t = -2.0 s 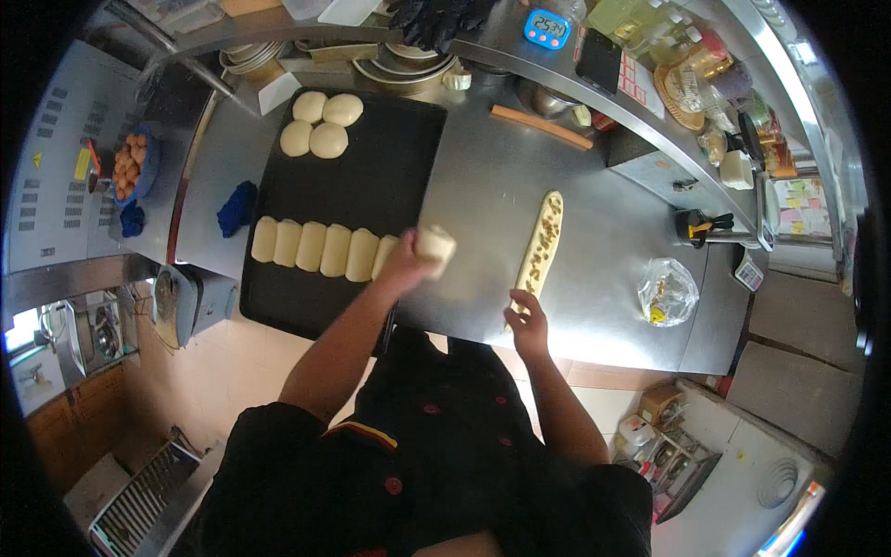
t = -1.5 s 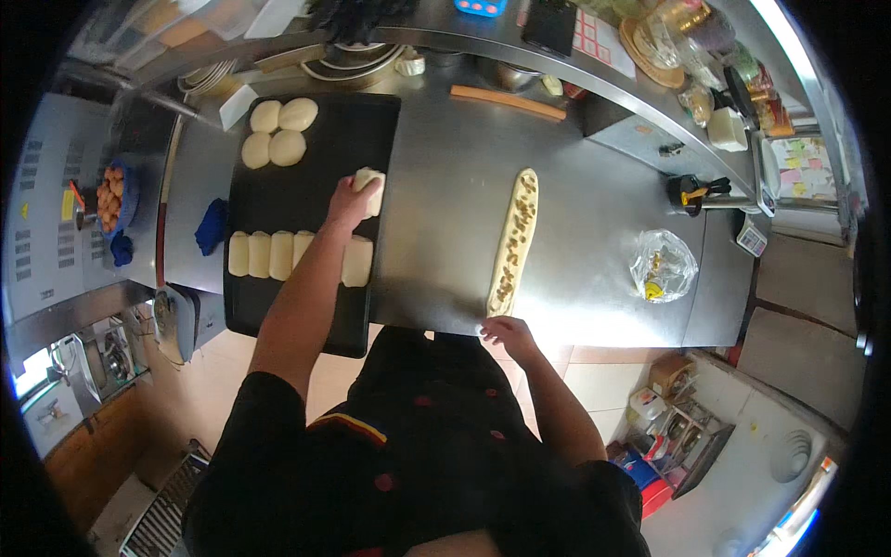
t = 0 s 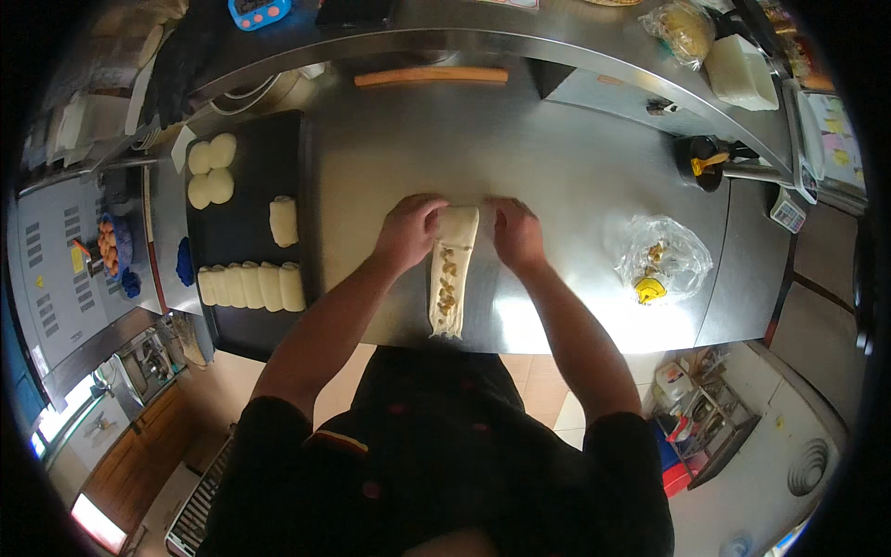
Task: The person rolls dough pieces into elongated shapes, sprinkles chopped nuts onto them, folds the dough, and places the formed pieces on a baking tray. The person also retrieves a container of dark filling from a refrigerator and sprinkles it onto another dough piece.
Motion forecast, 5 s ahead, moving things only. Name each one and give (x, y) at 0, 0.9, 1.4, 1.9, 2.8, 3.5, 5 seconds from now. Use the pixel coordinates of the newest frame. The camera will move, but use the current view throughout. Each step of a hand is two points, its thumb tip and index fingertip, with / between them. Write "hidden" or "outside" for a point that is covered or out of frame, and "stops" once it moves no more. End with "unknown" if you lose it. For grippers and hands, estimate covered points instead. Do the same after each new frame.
dough piece with filling: (452, 258) (449, 290) (444, 324) (452, 338) (272, 226) (262, 224) (262, 224)
plain dough piece: (220, 185) (220, 185) (220, 185) (220, 185) (220, 185) (223, 188) (360, 385)
left hand: (440, 222)/(446, 212) (443, 271)/(451, 256) (431, 340)/(429, 321) (444, 345)/(460, 320) (287, 215)/(278, 199) (237, 196)/(230, 179) (370, 367)/(353, 360)
right hand: (492, 221)/(485, 213) (472, 259)/(462, 250) (471, 337)/(473, 320) (453, 347)/(458, 318) (439, 330)/(442, 316) (418, 350)/(425, 340) (591, 218)/(615, 200)

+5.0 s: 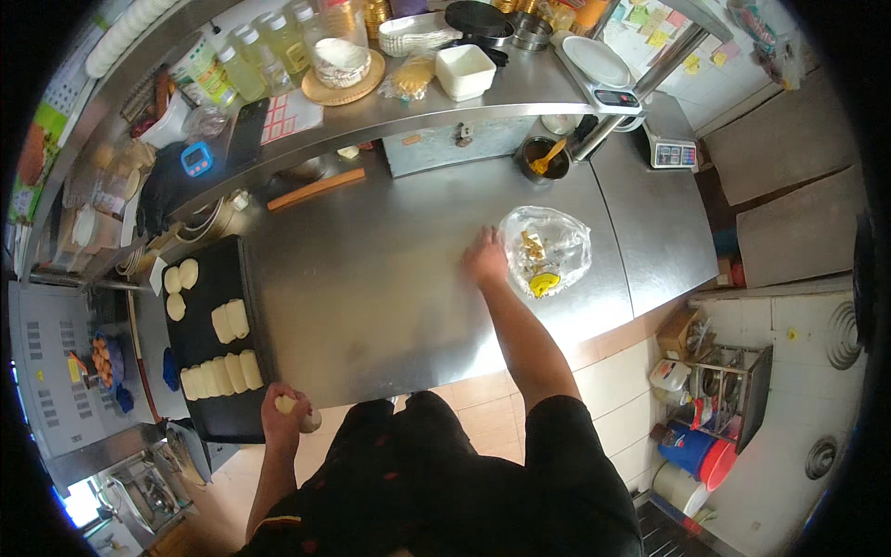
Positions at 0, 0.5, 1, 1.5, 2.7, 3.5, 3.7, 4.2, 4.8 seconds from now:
plain dough piece: (298, 414) (305, 426) (301, 417) (286, 415) (236, 387) (289, 350) (332, 320) stops
plain dough piece: (175, 306) (175, 306) (175, 306) (175, 306) (175, 306) (175, 306) (175, 306) (179, 305) (191, 343)
left hand: (306, 402)/(291, 397) (304, 416)/(292, 412) (301, 412)/(291, 409) (294, 411)/(287, 411) (245, 375)/(242, 377) (294, 385)/(256, 350) (223, 343)/(197, 315) (198, 312)/(178, 307) (201, 352)/(198, 339)
right hand: (468, 250)/(484, 228) (512, 168)/(534, 140) (527, 152)/(531, 146) (362, 349)/(349, 322) (295, 339)/(296, 323) (304, 335)/(320, 331) (328, 364)/(338, 374) (352, 352)/(354, 359) (276, 370)/(276, 351)

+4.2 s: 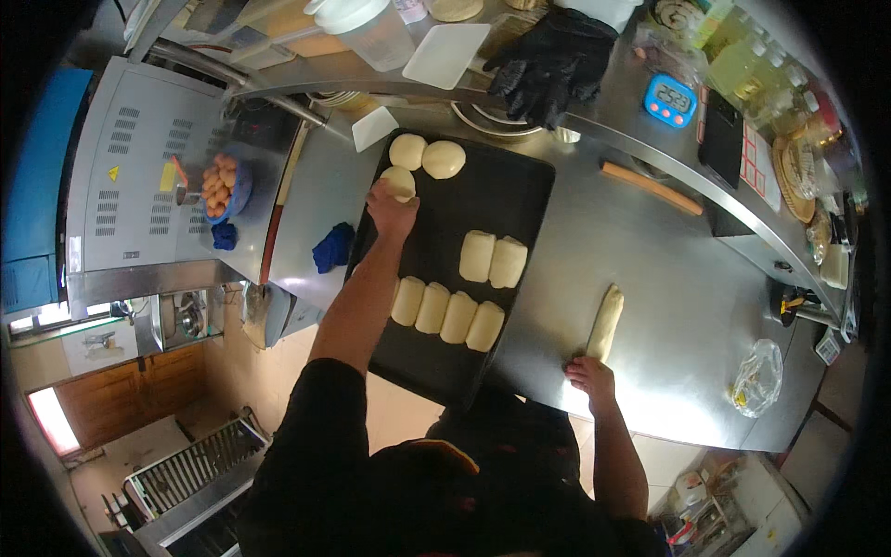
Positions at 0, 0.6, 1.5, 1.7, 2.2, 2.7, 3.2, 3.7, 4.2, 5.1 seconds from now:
plain dough piece: (398, 184) (456, 279) (657, 415) (687, 436) (641, 335) (635, 342) stops
wooden rolling pin: (653, 188) (653, 188) (653, 188) (653, 188) (653, 188) (649, 186) (616, 362) (629, 315) (640, 280) (618, 343)
left hand: (414, 202)/(388, 181) (446, 287)/(454, 270) (692, 404)/(684, 391) (678, 528)/(685, 504) (666, 331)/(667, 297) (587, 323)/(588, 283) (574, 358)/(577, 328) (594, 290)/(588, 255) (611, 259)/(602, 221) (591, 306)/(584, 269)
right hand: (584, 359)/(575, 362) (540, 361)/(548, 338) (613, 430)/(616, 410) (646, 386)/(653, 375) (618, 364)/(606, 373) (666, 219)/(673, 196) (634, 375)/(645, 354) (651, 309)/(663, 291) (658, 274)/(672, 251) (643, 324)/(664, 300)

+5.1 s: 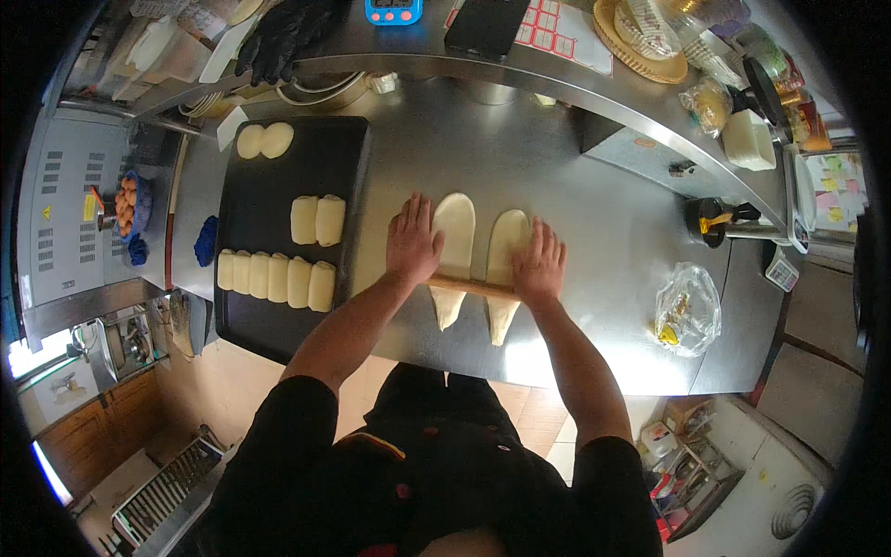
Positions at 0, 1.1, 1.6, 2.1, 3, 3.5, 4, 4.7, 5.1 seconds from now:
plain dough piece: (451, 259) (451, 259) (451, 259) (451, 259) (449, 293) (449, 265) (445, 245) (445, 267) (445, 260)
wooden rolling pin: (473, 287) (468, 282) (472, 210) (481, 173) (482, 110) stops
left hand: (442, 253)/(425, 215) (432, 288)/(422, 266) (437, 204)/(427, 174) (440, 182)/(436, 156) (440, 270)/(446, 256) (427, 269)/(435, 249) (432, 316)/(435, 304) (426, 378)/(434, 351) (452, 303)/(462, 288)
right hand: (511, 264)/(531, 235) (512, 295)/(521, 273) (513, 205)/(523, 185) (486, 191)/(490, 177) (474, 269)/(469, 255) (477, 269)/(469, 254) (452, 319)/(448, 305) (453, 381)/(447, 360) (497, 320)/(488, 335)

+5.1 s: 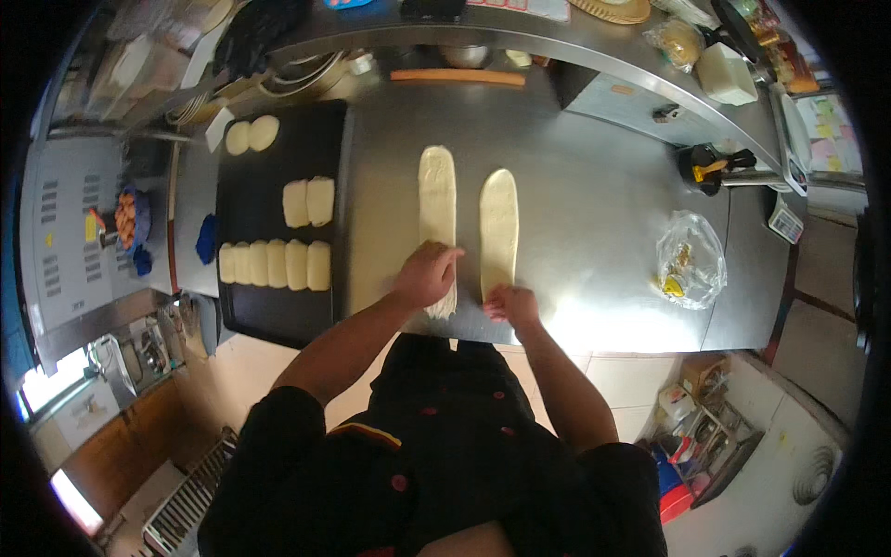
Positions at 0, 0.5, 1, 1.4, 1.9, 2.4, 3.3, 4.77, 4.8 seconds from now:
plain dough piece: (498, 235) (499, 248) (498, 259) (513, 291) (514, 214) (493, 228) (509, 215) stops
clear plastic bag: (689, 259) (689, 259) (689, 259) (689, 259) (689, 259) (689, 259) (689, 259) (673, 250) (672, 249)
left hand: (449, 268)/(457, 253) (499, 198)/(498, 177) (493, 223)/(500, 210) (504, 270)/(512, 250) (499, 245)/(507, 226) (485, 317)/(485, 291) (464, 293)/(463, 286) (647, 218)/(639, 216) (647, 216)/(640, 213)
right hand: (497, 283)/(489, 299) (512, 200)/(505, 172) (520, 225)/(515, 214) (545, 265)/(535, 251) (540, 248)/(531, 234) (495, 320)/(492, 293) (557, 341)/(562, 329) (671, 243)/(675, 235) (671, 243)/(674, 235)

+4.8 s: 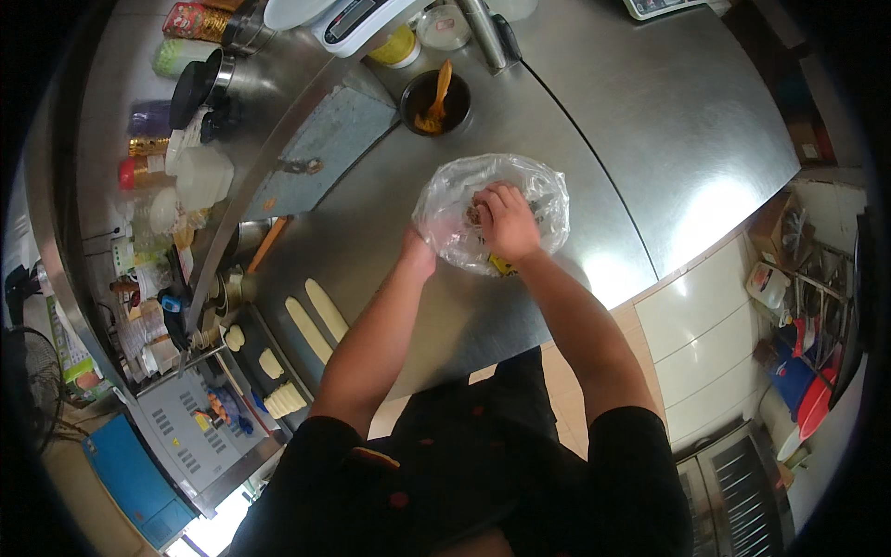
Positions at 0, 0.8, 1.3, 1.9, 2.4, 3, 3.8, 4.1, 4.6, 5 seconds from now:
clear plastic bag: (491, 213) (497, 217) (490, 222) (489, 226) stops
handful of brown filling bits: hidden hidden hidden hidden hidden (492, 235) (403, 265) (354, 282) (348, 284) (356, 292)
left hand: (442, 207)/(446, 204) (447, 206)/(450, 203) (429, 223)/(430, 217) (451, 184)/(448, 182) (455, 184)/(446, 185) (433, 213)/(428, 198) (358, 370)/(360, 363) (358, 405)/(360, 399) (353, 395)/(356, 388) (354, 383)/(356, 375)
right hand: (483, 209)/(482, 196) (476, 222)/(477, 202) (480, 245)/(466, 226) (477, 248)/(462, 229) (474, 244)/(475, 232) (482, 243)/(493, 237) (394, 238)/(394, 253) (343, 263)/(341, 273) (353, 286)/(356, 283) (382, 331)/(388, 327)

